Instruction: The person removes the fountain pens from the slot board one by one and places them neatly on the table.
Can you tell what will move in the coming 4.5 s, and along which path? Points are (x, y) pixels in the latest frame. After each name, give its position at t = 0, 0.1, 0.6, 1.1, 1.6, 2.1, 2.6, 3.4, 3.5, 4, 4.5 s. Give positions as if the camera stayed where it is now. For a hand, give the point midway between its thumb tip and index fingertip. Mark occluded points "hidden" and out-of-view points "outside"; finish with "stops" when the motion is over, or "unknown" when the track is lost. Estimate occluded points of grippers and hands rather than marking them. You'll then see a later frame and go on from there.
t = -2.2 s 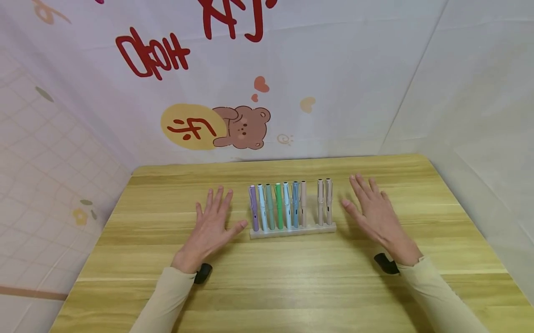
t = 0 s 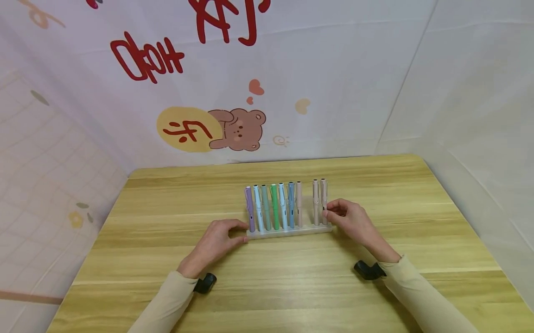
beige fountain pen: (324, 202) (324, 202) (327, 201) (334, 197) (343, 197) (348, 203) (344, 211) (340, 215) (339, 216) (336, 217) (334, 216)
right hand: (326, 212) (326, 212) (329, 210) (335, 204) (343, 204) (350, 207) (347, 213) (343, 217) (341, 218) stops

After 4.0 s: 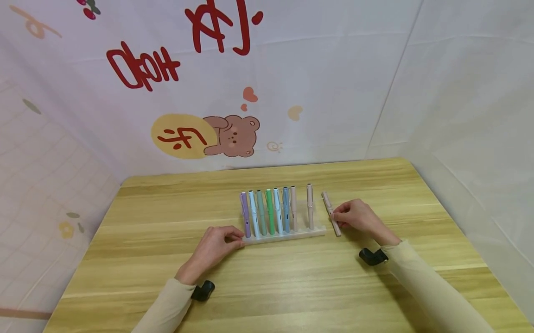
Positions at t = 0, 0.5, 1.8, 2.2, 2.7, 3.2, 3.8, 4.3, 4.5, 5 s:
beige fountain pen: (331, 214) (330, 211) (327, 226) stops
right hand: (333, 219) (332, 220) (335, 212) (330, 211) (319, 213) (313, 213) (311, 216) (311, 215) (311, 213) (313, 209)

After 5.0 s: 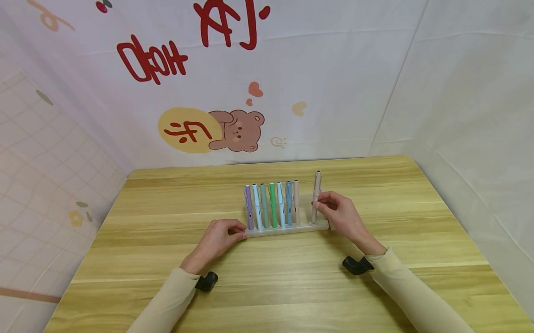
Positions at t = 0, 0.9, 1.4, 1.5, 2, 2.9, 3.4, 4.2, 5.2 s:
beige fountain pen: (316, 196) (328, 195) (336, 195) (337, 196) (341, 197) (340, 204) (337, 205) (337, 209) (336, 209)
right hand: (315, 204) (327, 202) (335, 202) (336, 202) (341, 203) (341, 208) (338, 210) stops

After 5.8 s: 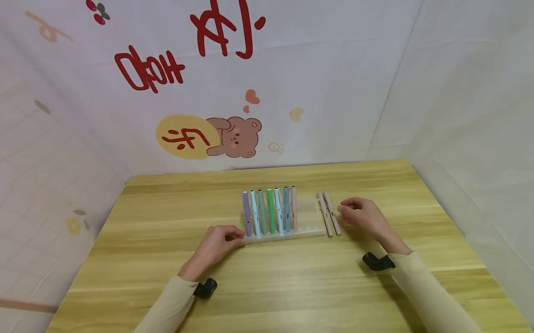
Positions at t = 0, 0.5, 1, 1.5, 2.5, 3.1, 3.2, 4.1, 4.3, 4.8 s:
beige fountain pen: (295, 208) (295, 208) (295, 208) (295, 208) (294, 207) (296, 205) (296, 205) (306, 204) (311, 203) (320, 204)
right hand: (342, 207) (336, 207) (316, 217) (300, 219) (294, 218) (296, 214) (296, 214) (306, 212) (311, 212) (321, 213)

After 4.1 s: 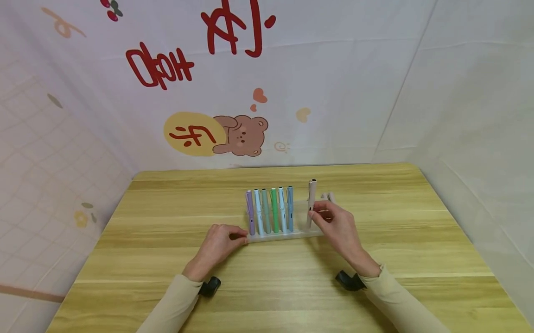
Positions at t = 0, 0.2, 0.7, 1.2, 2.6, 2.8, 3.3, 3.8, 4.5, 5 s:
beige fountain pen: (311, 203) (315, 203) (325, 204) (338, 209) (355, 203) (356, 204) (356, 205) (354, 208) (348, 215) (345, 214)
right hand: (311, 212) (316, 212) (326, 213) (338, 216) (356, 207) (357, 207) (355, 207) (353, 209) (348, 215) (346, 217)

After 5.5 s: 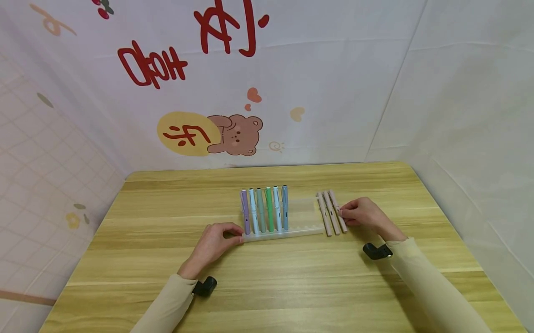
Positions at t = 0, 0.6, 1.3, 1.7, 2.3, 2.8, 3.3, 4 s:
right hand: (341, 215) (341, 218) (341, 218) (345, 213) (342, 208) (319, 216) (300, 220) (290, 218)

